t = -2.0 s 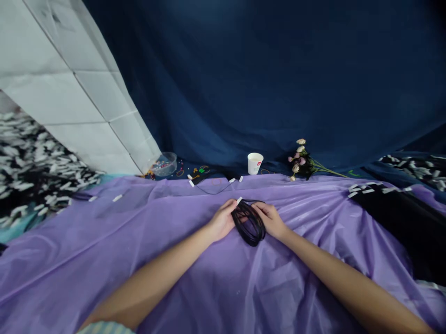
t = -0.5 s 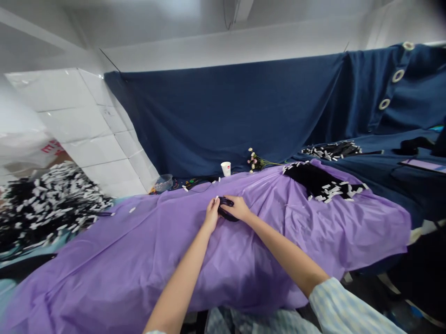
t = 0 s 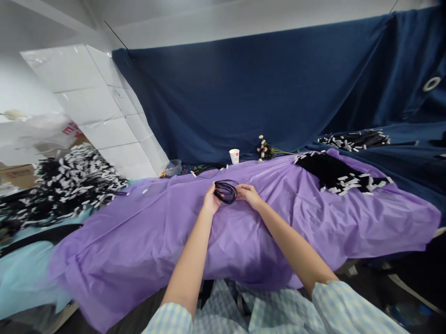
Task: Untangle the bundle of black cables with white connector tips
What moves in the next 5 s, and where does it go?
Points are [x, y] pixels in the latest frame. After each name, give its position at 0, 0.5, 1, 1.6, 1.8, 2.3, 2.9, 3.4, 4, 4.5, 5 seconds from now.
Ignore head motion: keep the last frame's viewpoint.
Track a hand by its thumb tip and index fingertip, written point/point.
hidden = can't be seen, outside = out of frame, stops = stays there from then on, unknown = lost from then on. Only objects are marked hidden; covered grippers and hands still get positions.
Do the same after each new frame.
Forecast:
coiled black cable: [226, 191] [232, 201] [232, 203] [233, 207] [233, 207] [234, 208] [230, 204] [227, 198] stops
left hand: [215, 182]/[221, 185] [224, 185]/[227, 187] [225, 187]/[228, 189] [229, 191]/[230, 194] [229, 191]/[230, 194] [228, 191]/[230, 194] [224, 188]/[226, 189] [216, 185]/[220, 186] stops
right hand: [235, 185]/[233, 187] [234, 190]/[232, 192] [232, 192]/[232, 195] [232, 195]/[234, 199] [232, 194]/[234, 199] [233, 194]/[234, 198] [236, 188]/[235, 191] [238, 185]/[238, 187] [237, 185]/[237, 189] [240, 182]/[239, 187] [239, 182]/[238, 184]

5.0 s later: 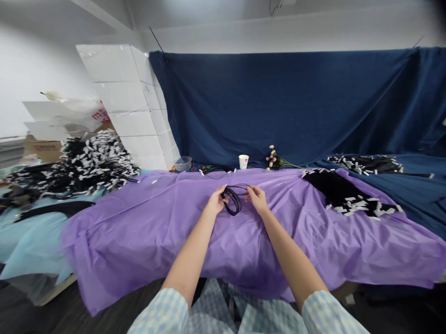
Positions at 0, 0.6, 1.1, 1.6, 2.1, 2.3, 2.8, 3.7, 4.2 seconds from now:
left hand: [224, 185]/[227, 185] [222, 184]/[225, 184] [223, 184]/[226, 184] [225, 184]/[229, 185] [229, 187]/[233, 189] [229, 187]/[233, 190] stops
right hand: [246, 186]/[245, 188] [246, 189]/[247, 189] [238, 196]/[238, 197] [235, 199]/[235, 197] [236, 198]/[235, 198] [236, 198]/[234, 197] [236, 201]/[235, 201] [235, 201]/[235, 202] [236, 199]/[234, 198]

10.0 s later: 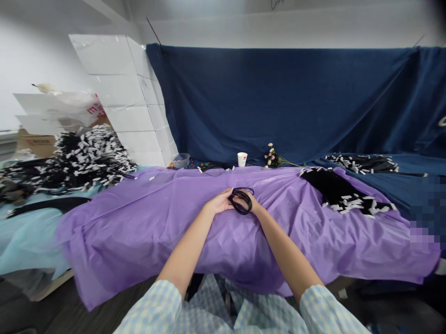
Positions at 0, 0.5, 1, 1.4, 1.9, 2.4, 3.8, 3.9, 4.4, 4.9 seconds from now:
left hand: [233, 189]/[238, 190] [233, 189]/[238, 191] [232, 188]/[237, 191] [232, 189]/[236, 191] [232, 188]/[236, 192] [229, 186]/[234, 189] [226, 183]/[231, 185] [225, 183]/[231, 185] [230, 186]/[235, 188] [232, 187]/[236, 190]

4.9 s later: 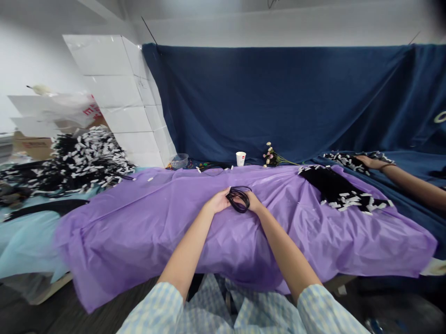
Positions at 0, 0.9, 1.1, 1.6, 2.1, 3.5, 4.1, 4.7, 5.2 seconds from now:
coiled black cable: [238, 199] [237, 198] [236, 198] [236, 195] [234, 193] [236, 196] [236, 197] [236, 195] [232, 193]
left hand: [230, 187]/[235, 189] [229, 187]/[233, 190] [229, 187]/[234, 188] [228, 186]/[232, 188] [224, 184]/[228, 185] [228, 185]/[232, 187] [228, 185]/[232, 187] [226, 184]/[230, 186] [222, 183]/[226, 184]
right hand: [234, 197]/[233, 197] [236, 193]/[235, 193] [238, 191]/[236, 192] [244, 184]/[241, 187] [244, 187]/[243, 187] [235, 197]/[234, 198] [238, 190]/[236, 192] [246, 183]/[242, 188] [244, 186]/[243, 187]

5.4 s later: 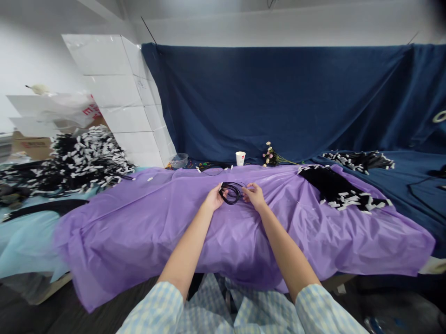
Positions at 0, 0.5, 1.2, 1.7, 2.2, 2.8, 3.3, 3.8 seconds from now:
coiled black cable: [231, 193] [233, 191] [237, 196] stops
left hand: [221, 182]/[225, 184] [221, 181]/[226, 182] [228, 185]/[232, 185] stops
right hand: [243, 185]/[243, 187] [243, 186]/[243, 188] [234, 198]/[236, 201] [235, 198]/[236, 200] [235, 197]/[234, 197] [234, 200]/[234, 201] [234, 200]/[233, 200] [235, 195]/[232, 193]

